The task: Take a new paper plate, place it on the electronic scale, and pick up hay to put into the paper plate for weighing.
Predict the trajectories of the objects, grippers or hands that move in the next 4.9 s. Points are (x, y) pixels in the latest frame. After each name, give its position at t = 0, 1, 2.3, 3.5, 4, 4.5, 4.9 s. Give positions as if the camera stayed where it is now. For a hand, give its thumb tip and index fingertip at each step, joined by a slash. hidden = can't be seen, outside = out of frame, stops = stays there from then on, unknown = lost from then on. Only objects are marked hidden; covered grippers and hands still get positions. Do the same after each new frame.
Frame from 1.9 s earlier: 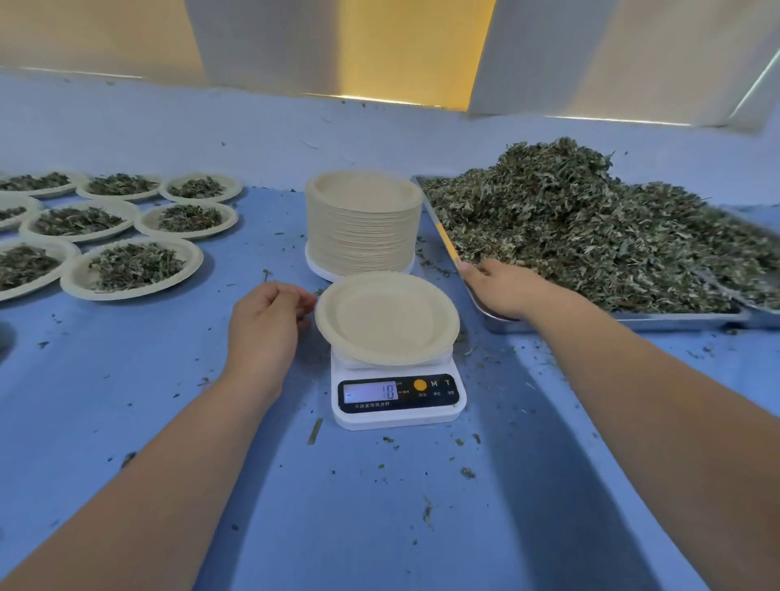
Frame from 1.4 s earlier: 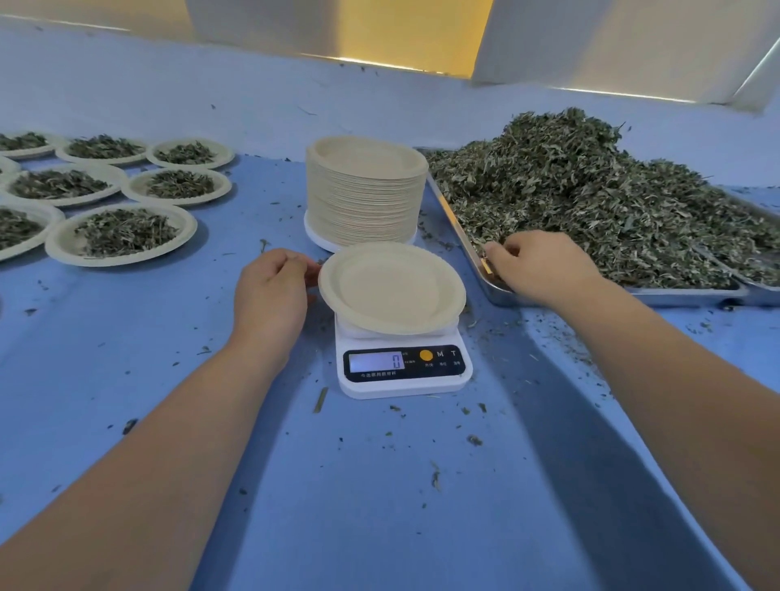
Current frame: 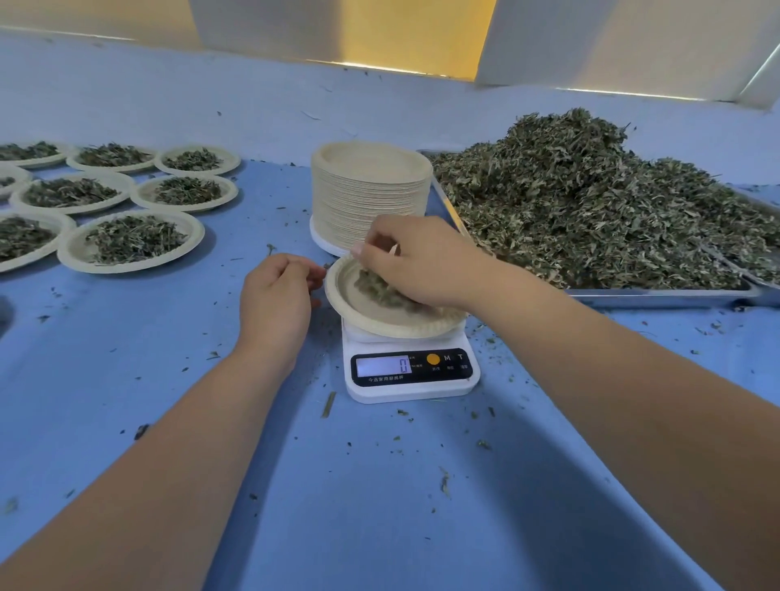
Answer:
beige paper plate: (392, 299) (392, 299) (392, 299) (392, 299) (392, 299) (392, 299) (406, 289)
handful of dried hay: hidden hidden (499, 267) (414, 287) stops
left hand: (298, 277)/(320, 274) (303, 272)/(326, 275) (303, 276)/(330, 278) (301, 275)/(325, 275) (297, 276)/(323, 278) (329, 260)/(330, 239) (341, 260)/(341, 254)
right hand: (356, 243)/(376, 258) (465, 242)/(464, 247) (489, 236)/(515, 273) (477, 236)/(456, 227) (480, 243)/(466, 239) (500, 279)/(493, 274) (480, 284)/(471, 270)

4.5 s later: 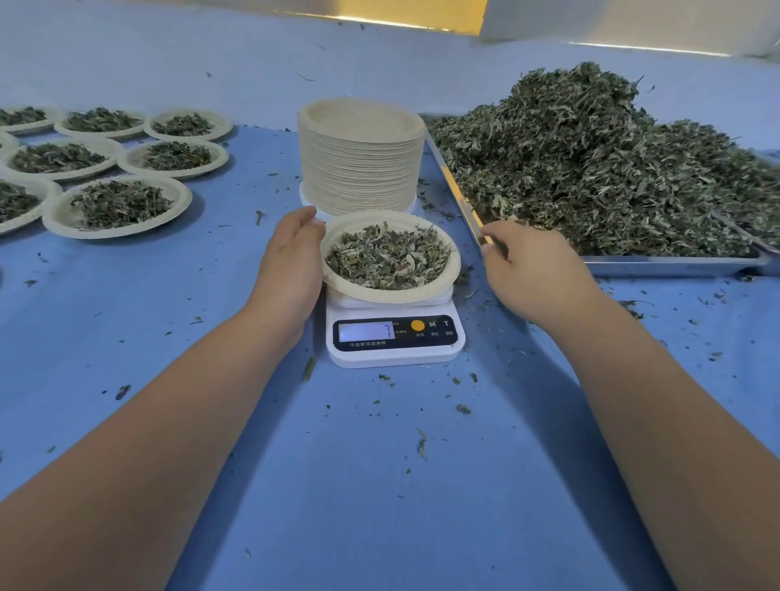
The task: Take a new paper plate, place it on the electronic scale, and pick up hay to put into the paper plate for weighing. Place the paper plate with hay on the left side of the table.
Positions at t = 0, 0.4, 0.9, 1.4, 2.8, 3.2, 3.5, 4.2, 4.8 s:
beige paper plate: (390, 256) (392, 254) (341, 252) (102, 294) (54, 286) stops
beige paper plate: (362, 121) (362, 121) (362, 121) (362, 121) (362, 121) (385, 117) (386, 112) (412, 127) (390, 266)
handful of dried hay: (381, 258) (384, 257) (330, 253) (101, 298) (48, 291) stops
handful of dried hay: (406, 255) (408, 253) (356, 248) (131, 286) (74, 282) stops
left hand: (314, 224)/(317, 204) (325, 224)/(329, 219) (271, 228)/(287, 230) outside/(16, 303) (350, 173)/(358, 140) (367, 133)/(359, 154) (357, 118)/(359, 124) (334, 127)/(358, 128) (305, 258)/(328, 222)
right hand: (491, 245)/(485, 240) (468, 248)/(461, 235) (388, 283)/(400, 261) (134, 338)/(162, 310) (453, 234)/(449, 210) (474, 230)/(486, 246) (475, 227)/(486, 242) (478, 227)/(488, 245) (481, 195)/(482, 177)

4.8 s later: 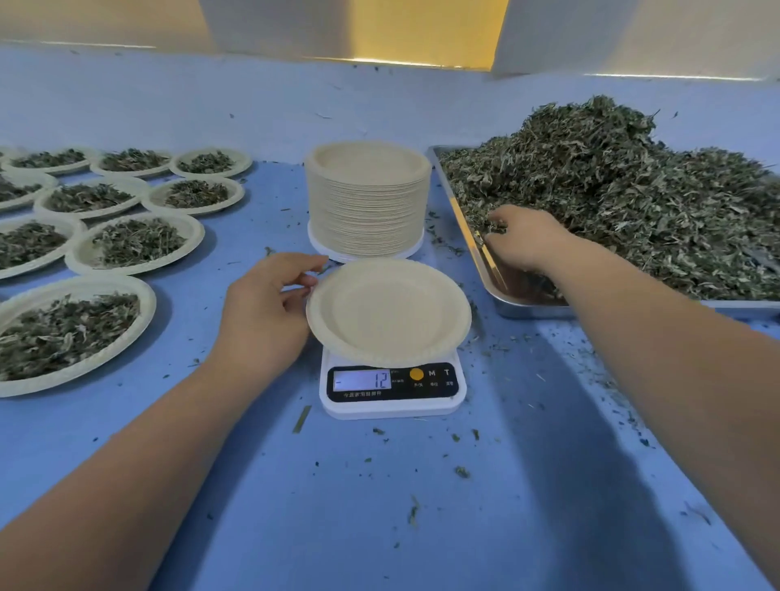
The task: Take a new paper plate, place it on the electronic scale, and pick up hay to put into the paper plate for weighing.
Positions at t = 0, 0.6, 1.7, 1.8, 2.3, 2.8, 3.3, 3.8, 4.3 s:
handful of dried hay: hidden hidden hidden hidden (501, 277) (484, 228) (380, 310) stops
left hand: (305, 299)/(328, 263) (287, 293)/(308, 272) (278, 294)/(309, 277) (277, 293)/(309, 276) (284, 291)/(314, 273) (283, 292)/(313, 274) (283, 293)/(313, 279) (284, 297)/(314, 281) (283, 301)/(313, 283)
right hand: (490, 230)/(492, 211) (458, 217)/(459, 213) (477, 247)/(513, 288) (476, 247)/(512, 289) (492, 237)/(519, 273) (468, 159)/(487, 212) (366, 232)/(408, 270) (473, 250)/(476, 288) (470, 257)/(476, 293)

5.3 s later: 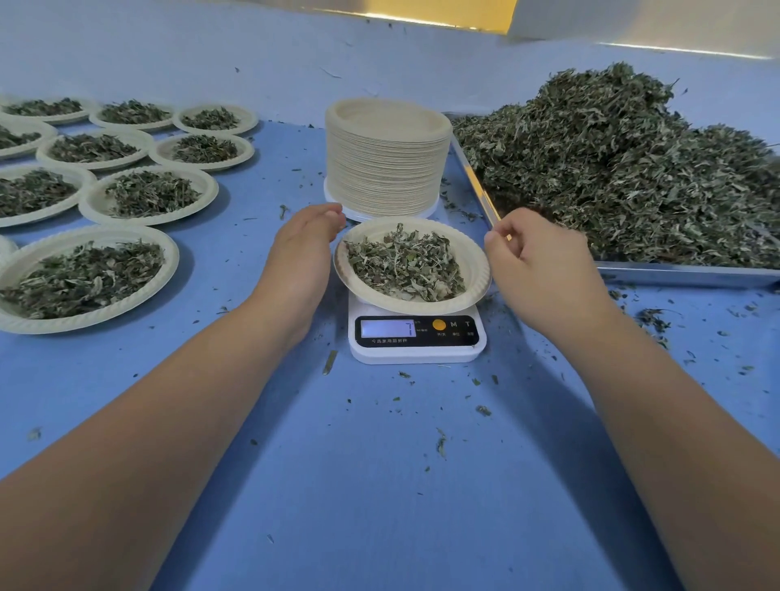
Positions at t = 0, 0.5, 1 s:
beige paper plate: (412, 263) (397, 257) (274, 270)
handful of dried hay: (405, 263) (386, 257) (265, 271)
left hand: (333, 217)/(351, 208) (327, 215)/(357, 218) (181, 227)/(196, 232)
right hand: (496, 232)/(492, 244) (461, 256)/(451, 248) (349, 263)/(338, 247)

